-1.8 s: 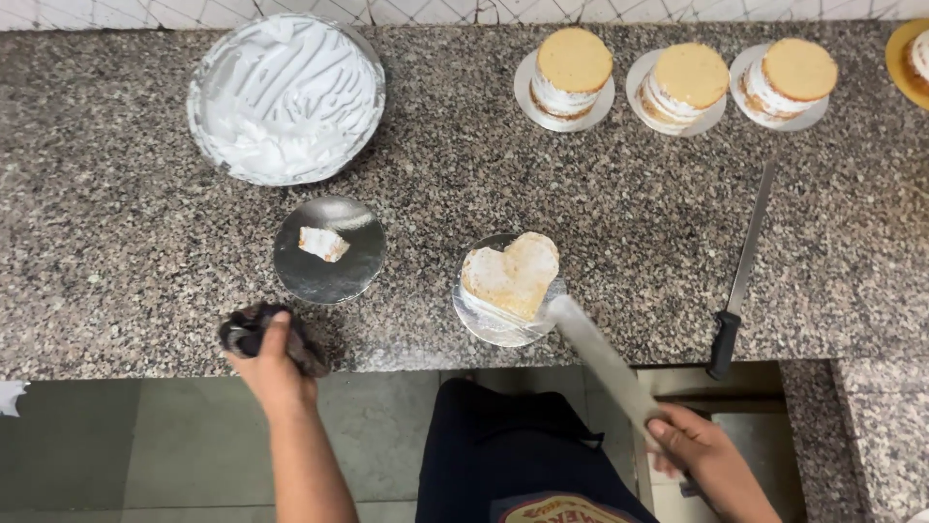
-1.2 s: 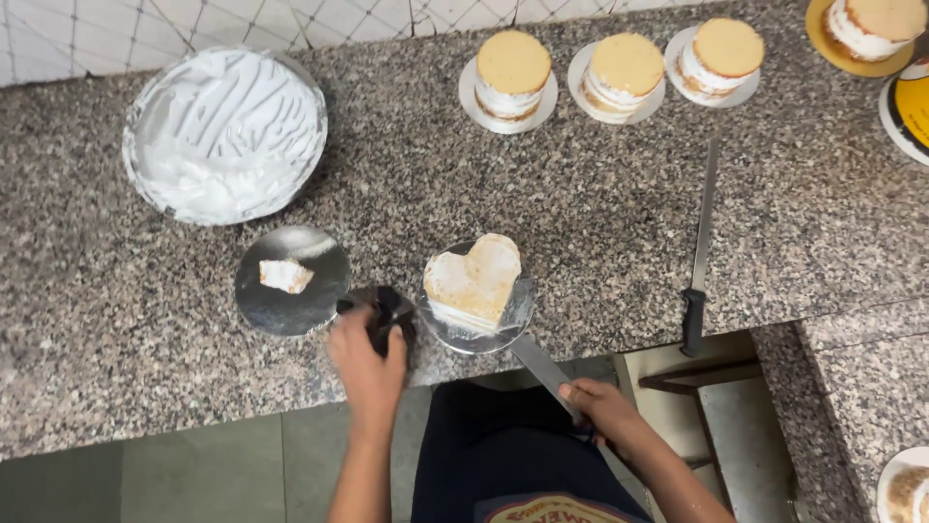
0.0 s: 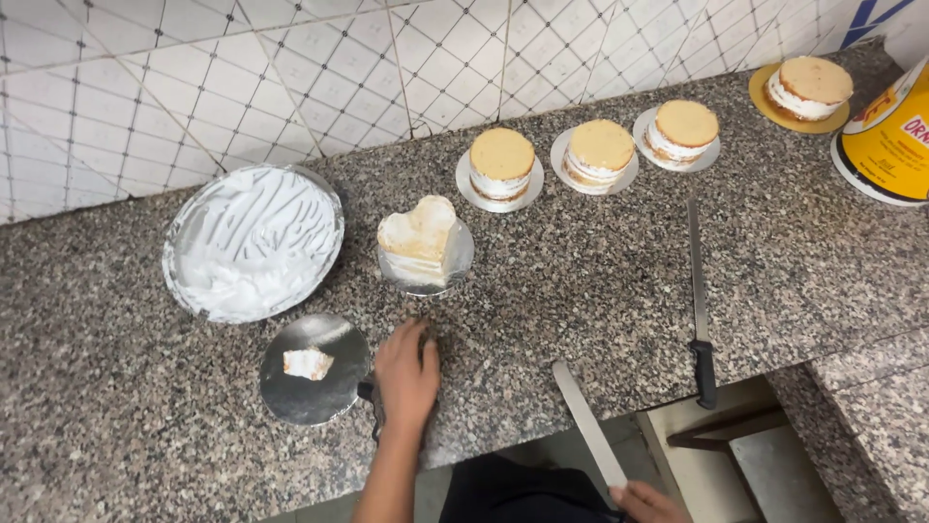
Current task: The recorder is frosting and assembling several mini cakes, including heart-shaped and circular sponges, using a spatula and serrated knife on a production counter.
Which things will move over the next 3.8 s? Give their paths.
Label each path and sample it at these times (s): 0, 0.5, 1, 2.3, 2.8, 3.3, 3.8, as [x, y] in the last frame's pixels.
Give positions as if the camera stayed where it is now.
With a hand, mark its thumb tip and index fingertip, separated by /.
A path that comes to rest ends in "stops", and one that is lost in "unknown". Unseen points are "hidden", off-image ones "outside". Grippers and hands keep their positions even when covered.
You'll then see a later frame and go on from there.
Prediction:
dark wiping cloth: [370, 398] [497, 375] hidden [263, 441] stops
black-handled icing spatula: [601, 447] [642, 412] [685, 377] [592, 251] [600, 249] [653, 286] [631, 288]
round layered sponge cake on silver board: [501, 167] [501, 167] [501, 167] [501, 167] [502, 171] [529, 249] [531, 349]
left hand: [428, 343]/[422, 323] [511, 386]/[501, 364] [623, 358]/[620, 336] [497, 324]/[478, 315] [500, 208]/[505, 209] [524, 290]/[526, 293] [496, 394]/[484, 376]

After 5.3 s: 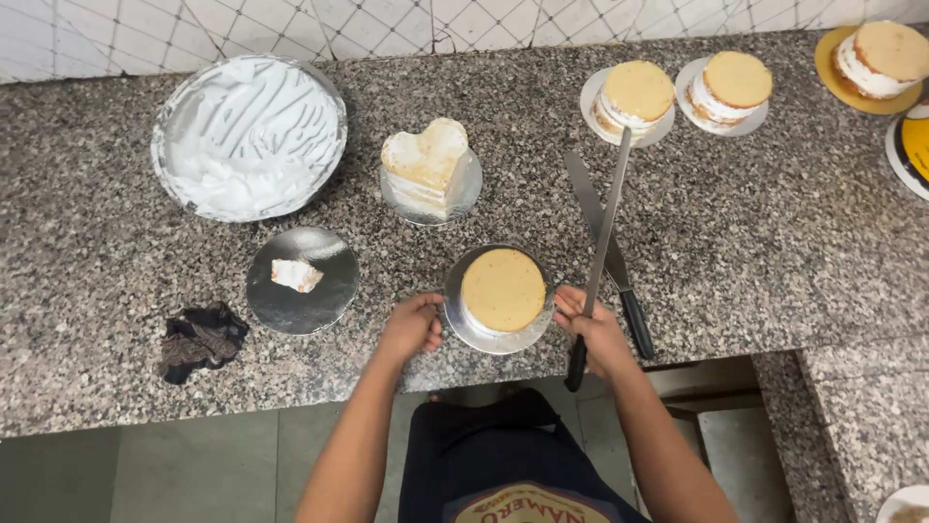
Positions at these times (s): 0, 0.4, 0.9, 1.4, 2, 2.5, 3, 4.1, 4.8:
long serrated knife: [599, 261] [607, 276] [604, 258] [608, 267] [616, 271] [612, 294] [570, 367] [556, 363] [555, 361]
round layered sponge cake on silver board: [501, 293] [504, 307] [504, 307] [515, 306] [525, 305] stops
left hand: [431, 309]/[444, 301] [423, 322]/[432, 307] [441, 345]/[453, 341] [446, 331]/[457, 328] [452, 327]/[465, 323] [449, 310]/[461, 308] [470, 256]/[476, 247] [503, 250]/[508, 243] [506, 248]/[509, 241]
right hand: [572, 324]/[564, 288] [580, 340]/[572, 305] [587, 320]/[571, 290] [588, 332]/[575, 300] [594, 337]/[582, 306] [594, 360]/[580, 328] [584, 391]/[560, 396] [566, 390]/[547, 403] [563, 390]/[544, 402]

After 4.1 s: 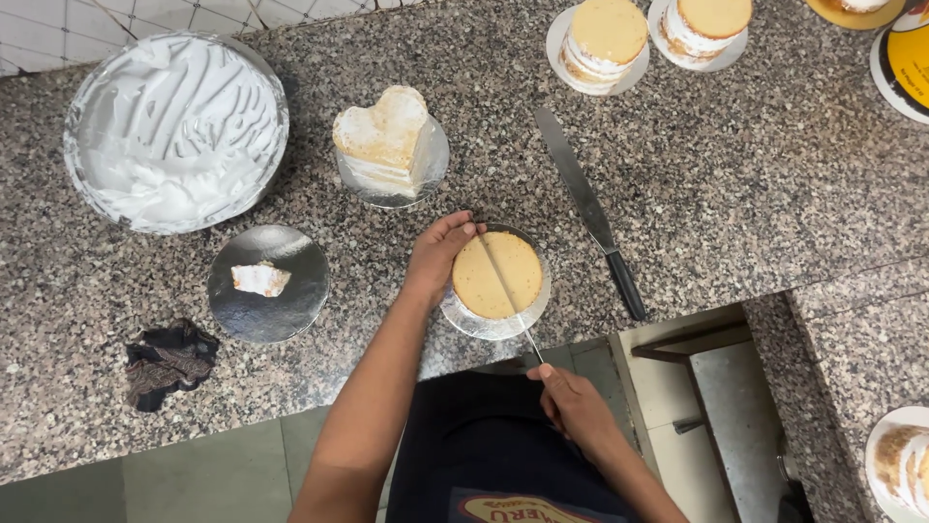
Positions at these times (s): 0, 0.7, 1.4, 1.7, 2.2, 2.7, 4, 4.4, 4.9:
long serrated knife: [533, 346] [531, 345] [529, 347] [528, 347] [528, 347] [527, 346] [530, 346] [564, 328] [659, 241]
left hand: [469, 226]/[473, 217] [470, 224]/[473, 215] [474, 222]/[478, 214] [476, 222]/[479, 215] [479, 226]/[478, 215] [480, 225]/[478, 215] [483, 227]/[482, 218] [428, 225]/[442, 219] [301, 310]/[296, 295]
right hand: [547, 367]/[529, 379] [544, 367]/[527, 379] [541, 370]/[523, 383] [539, 370]/[523, 382] [540, 370]/[522, 383] [540, 370]/[523, 385] [541, 371]/[525, 387] [564, 356]/[541, 359] [660, 257]/[673, 253]

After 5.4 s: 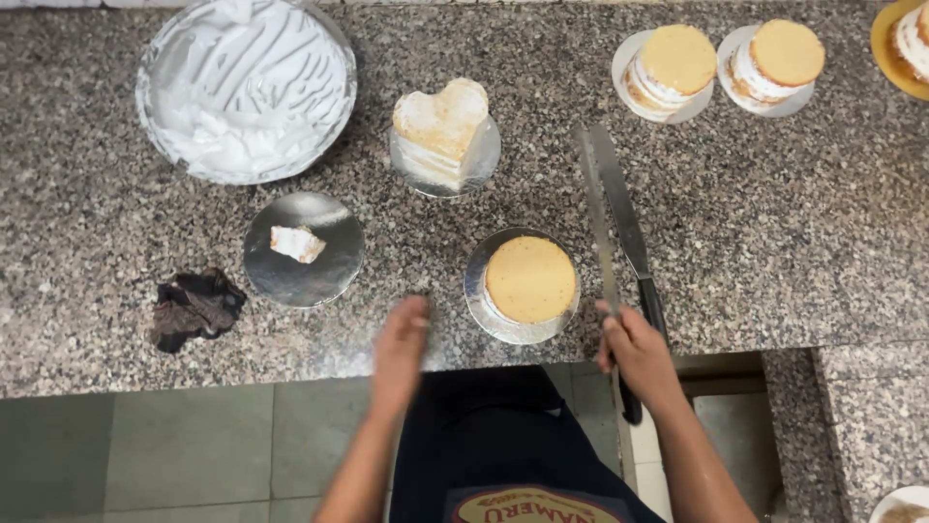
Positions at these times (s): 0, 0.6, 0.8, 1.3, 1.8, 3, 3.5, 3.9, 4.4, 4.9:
long serrated knife: [608, 279] [604, 244] [603, 259] [515, 329] [515, 329] [516, 331] [516, 330] [514, 330] stops
round layered sponge cake on silver board: [527, 282] [518, 273] [508, 276] stops
left hand: [421, 321]/[422, 303] [452, 292]/[441, 269] [444, 305]/[434, 280] [481, 337]/[459, 300] [481, 336]/[460, 297] [482, 335]/[463, 297] [484, 333]/[466, 296] [487, 335]/[465, 297] stops
right hand: [609, 321]/[597, 308] [591, 280]/[582, 264] [600, 310]/[586, 295] [551, 373]/[534, 389] [550, 374]/[534, 390] [552, 370]/[538, 386] [550, 371]/[538, 389] [548, 372]/[537, 388] stops

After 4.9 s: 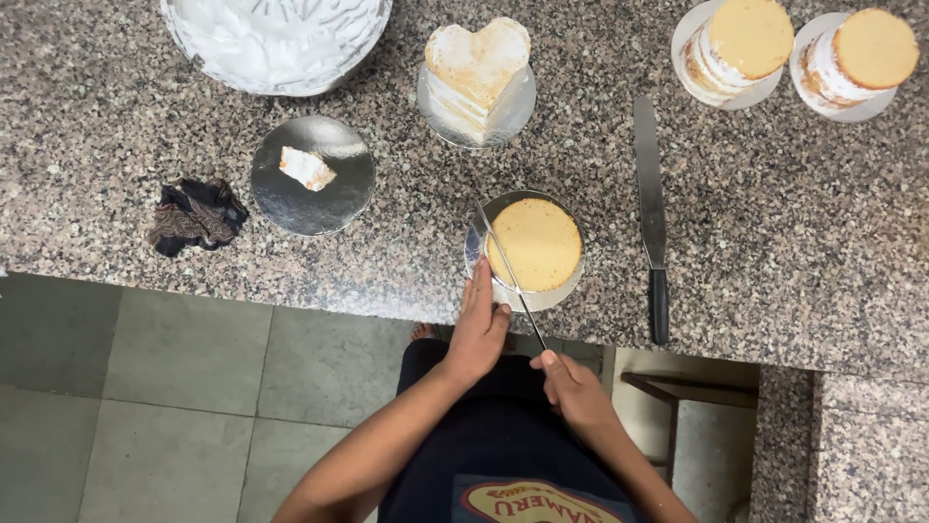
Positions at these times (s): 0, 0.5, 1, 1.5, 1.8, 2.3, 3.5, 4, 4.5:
right hand: [550, 355]/[535, 369] [548, 359]/[533, 371] [546, 360]/[532, 372] [543, 355]/[529, 369] [542, 353]/[527, 367] [541, 352]/[526, 365] [534, 339]/[520, 358] stops

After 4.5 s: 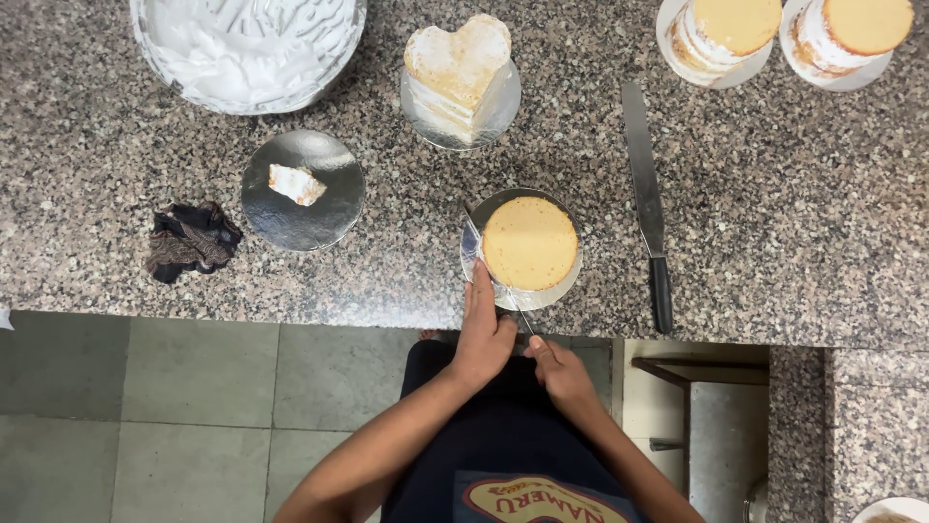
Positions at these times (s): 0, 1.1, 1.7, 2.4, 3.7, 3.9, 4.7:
dark wiping cloth: [193, 241] [193, 241] [193, 241] [196, 229] [208, 237] [218, 254] [295, 302]
long serrated knife: [509, 296] [502, 297] [516, 279] [553, 249] [554, 277] [492, 309] [286, 302]
cream-layered cake slice with brown crust: hidden [432, 258] [404, 198] stops
left hand: [506, 318]/[479, 264] [452, 309]/[423, 258] [436, 233]/[397, 194] [192, 265]/[165, 245] [223, 243]/[203, 246] [219, 253]/[192, 244] [216, 302]/[280, 269]
right hand: [537, 339]/[530, 359] [526, 333]/[513, 349] [539, 330]/[523, 343] [567, 311]/[573, 276] [565, 336]/[571, 304] [522, 356]/[525, 323] [336, 330]/[362, 329]

